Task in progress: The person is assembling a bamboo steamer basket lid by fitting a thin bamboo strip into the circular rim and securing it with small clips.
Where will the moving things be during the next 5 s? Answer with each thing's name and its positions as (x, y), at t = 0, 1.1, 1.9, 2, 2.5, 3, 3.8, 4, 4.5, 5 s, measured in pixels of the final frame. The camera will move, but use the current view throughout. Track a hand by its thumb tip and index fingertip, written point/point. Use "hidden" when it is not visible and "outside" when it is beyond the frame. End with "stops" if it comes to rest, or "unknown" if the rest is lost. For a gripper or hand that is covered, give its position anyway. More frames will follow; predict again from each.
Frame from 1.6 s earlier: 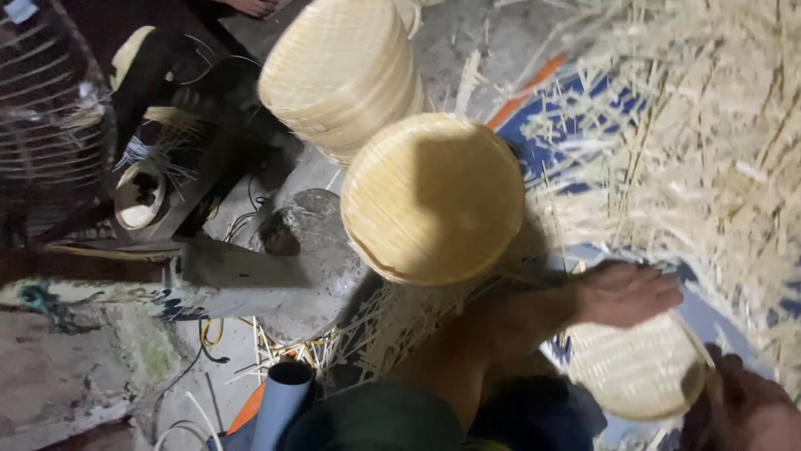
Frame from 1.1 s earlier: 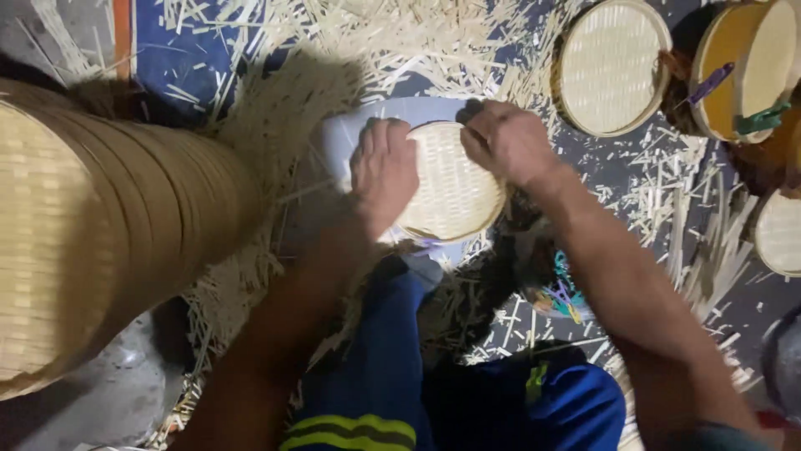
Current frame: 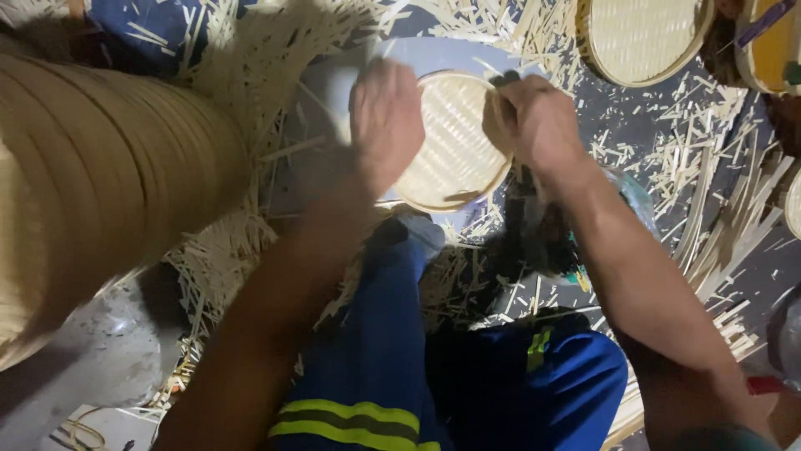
round woven bamboo lid with rim strip: (448, 140) (426, 142) (435, 145) (435, 142) (437, 142) (435, 145) (435, 144) (436, 144) (436, 142) (423, 145)
purple plastic clip: (472, 215) (487, 185) hidden hidden hidden hidden (474, 95) (459, 84) (467, 83) (450, 85)
left hand: (414, 93)/(405, 87) (419, 84)/(411, 75) (401, 93)/(392, 85) (403, 90)/(400, 80) (418, 85)/(410, 83) (403, 92)/(423, 80) (414, 97)/(425, 82) (416, 96)/(426, 83) (406, 95)/(422, 78) (386, 191)/(364, 106)
right hand: (501, 98)/(503, 105) (481, 110)/(490, 116) (456, 89)/(468, 84) (455, 88)/(471, 86) (479, 113)/(490, 86) (471, 109)/(475, 84) (482, 107)/(493, 85) (466, 96)/(475, 75) (495, 152)/(499, 112) (471, 194)/(488, 120)

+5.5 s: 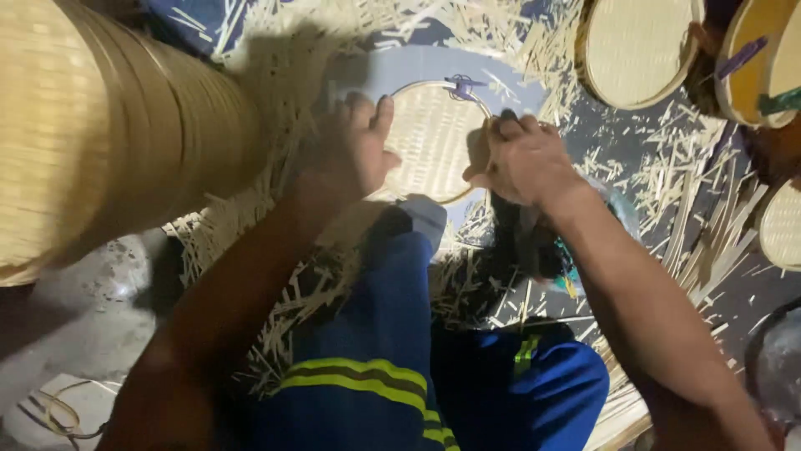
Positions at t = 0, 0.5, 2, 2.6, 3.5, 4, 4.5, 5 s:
round woven bamboo lid with rim strip: (433, 142) (458, 148) (453, 147) (441, 113) (440, 127) (451, 137) (454, 143) (454, 151)
purple plastic clip: (463, 86) hidden hidden (414, 177) (382, 172) (395, 165) hidden hidden
left hand: (393, 162)/(382, 100) (409, 127)/(412, 117) (413, 115)/(414, 103) (408, 76)/(415, 71) (408, 89)/(411, 81) (422, 106)/(420, 92) (413, 116)/(409, 107) (436, 123)/(429, 124)
right hand: (472, 185)/(499, 134) (458, 103)/(458, 86) (430, 91)/(441, 86) (485, 67)/(478, 68) (488, 91)/(480, 88) (466, 94)/(464, 87) (473, 96)/(472, 87) (452, 109)/(449, 96)

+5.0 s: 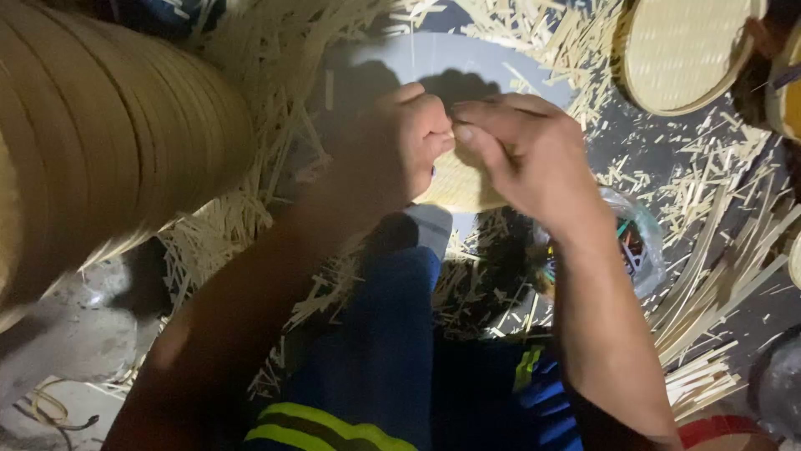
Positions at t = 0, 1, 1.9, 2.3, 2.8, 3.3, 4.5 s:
round woven bamboo lid with rim strip: (469, 169) (468, 172) (457, 150) (461, 150) (464, 151) (470, 152) (487, 162)
purple plastic clip: hidden (494, 156) (505, 94) hidden hidden hidden hidden
left hand: (450, 135)/(441, 133) (454, 146)/(456, 124) (420, 101)/(420, 92) (429, 97)/(432, 78) (432, 99)/(433, 95) (449, 96)/(444, 89) (439, 124)/(443, 117)
right hand: (471, 124)/(468, 106) (510, 146)/(502, 125) (522, 109)/(517, 100) (469, 89)/(471, 71) (471, 93)/(468, 78) (470, 91)/(470, 84) (500, 115)/(497, 108)

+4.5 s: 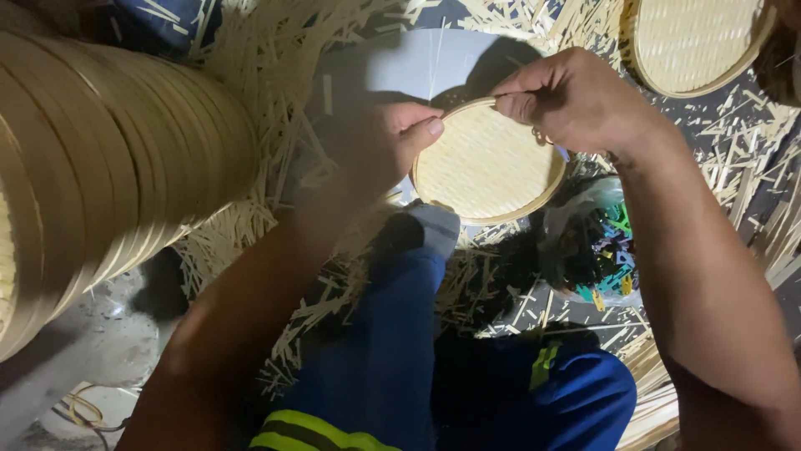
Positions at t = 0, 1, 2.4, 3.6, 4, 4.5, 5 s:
round woven bamboo lid with rim strip: (488, 160) (480, 151) outside hidden hidden hidden hidden
purple plastic clip: hidden (556, 171) outside hidden hidden hidden hidden
left hand: (437, 124)/(442, 116) (460, 99)/(472, 89) (447, 181)/(445, 149) (199, 353)/(174, 317) (104, 426)/(135, 371) outside outside
right hand: (499, 111)/(496, 104) (501, 91)/(492, 96) outside (588, 421)/(590, 409) outside outside (609, 357)/(607, 359)

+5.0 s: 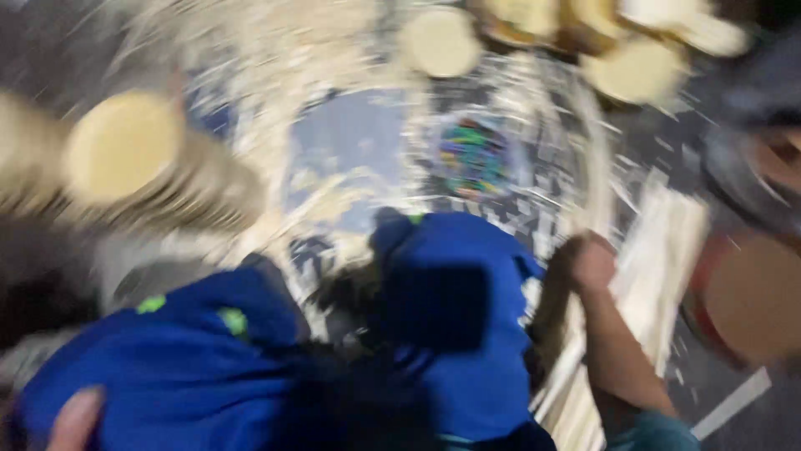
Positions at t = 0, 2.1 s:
left hand: (150, 398)/(104, 367) (54, 118)/(57, 108)
right hand: (576, 248)/(581, 254) (549, 99)/(545, 118)

